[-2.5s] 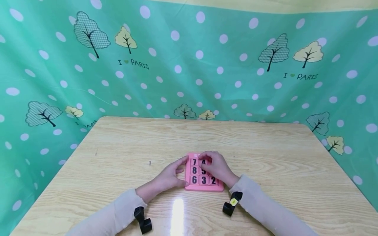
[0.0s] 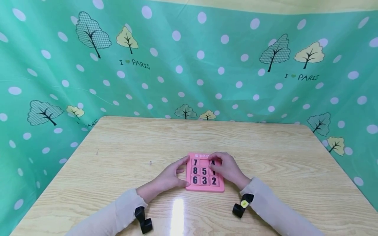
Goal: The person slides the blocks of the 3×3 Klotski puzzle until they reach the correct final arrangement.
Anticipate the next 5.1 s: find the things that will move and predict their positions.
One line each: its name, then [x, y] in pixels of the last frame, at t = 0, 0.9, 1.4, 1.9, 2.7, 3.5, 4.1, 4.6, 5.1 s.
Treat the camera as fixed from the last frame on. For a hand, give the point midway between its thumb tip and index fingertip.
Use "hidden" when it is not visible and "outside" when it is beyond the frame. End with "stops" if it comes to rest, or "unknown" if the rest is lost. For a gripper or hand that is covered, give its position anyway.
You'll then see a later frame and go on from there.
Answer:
pink number 7 tile: [196, 162] [196, 162] [195, 161] [196, 161] [199, 162] [204, 162] stops
right hand: [207, 164] [191, 162] [189, 162] [188, 162] [192, 162] [197, 163] [198, 167] [196, 171] [196, 172]

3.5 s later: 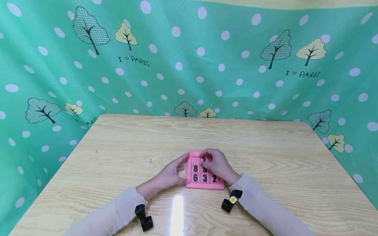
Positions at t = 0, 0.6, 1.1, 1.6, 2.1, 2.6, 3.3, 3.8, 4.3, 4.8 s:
pink number 8 tile: [196, 168] [196, 168] [196, 168] [196, 168] [195, 167] [196, 164] [195, 160] stops
right hand: [197, 161] [198, 165] [197, 169] [196, 170] [196, 168] [196, 166] [196, 161] [196, 162] [197, 171] [196, 179]

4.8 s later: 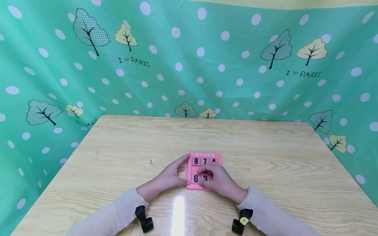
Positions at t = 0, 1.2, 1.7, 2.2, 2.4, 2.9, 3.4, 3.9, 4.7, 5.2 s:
pink number 6 tile: [196, 178] [196, 171] stops
right hand: [197, 180] [196, 172] [196, 171] [203, 177] [206, 179] [207, 181] stops

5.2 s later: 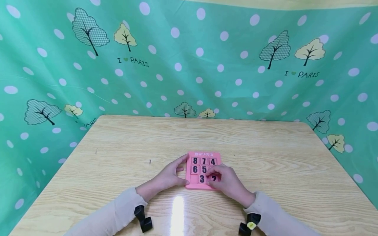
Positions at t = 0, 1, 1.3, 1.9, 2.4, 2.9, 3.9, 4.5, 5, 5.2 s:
pink number 2 tile: [214, 179] [214, 179] [214, 179] [214, 179] [214, 179] [214, 179] [210, 179] [205, 179] stops
right hand: [204, 182] [198, 182] [199, 181] [214, 181] [216, 182] [217, 182] [213, 182] [208, 182] stops

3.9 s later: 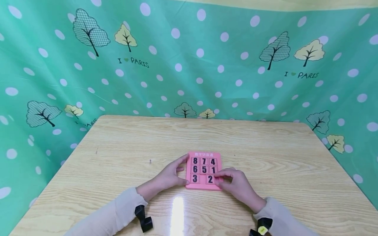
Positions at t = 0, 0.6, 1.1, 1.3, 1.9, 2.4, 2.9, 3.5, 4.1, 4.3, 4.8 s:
pink number 1 tile: [213, 170] [213, 170] [213, 170] [213, 170] [214, 171] [214, 171] [214, 171] [214, 173] [215, 180] stops
right hand: [213, 182] [208, 182] [207, 182] [208, 181] [216, 172] [216, 173] [217, 173] [216, 176] [217, 181] [217, 182] [217, 177]

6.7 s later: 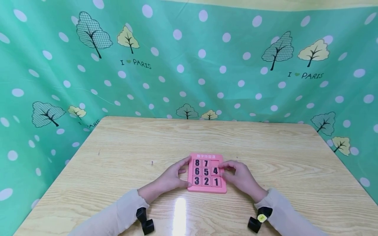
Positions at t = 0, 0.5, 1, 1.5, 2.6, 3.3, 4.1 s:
right hand: [218, 172] [219, 175] [215, 170] [206, 165] [200, 164] stops

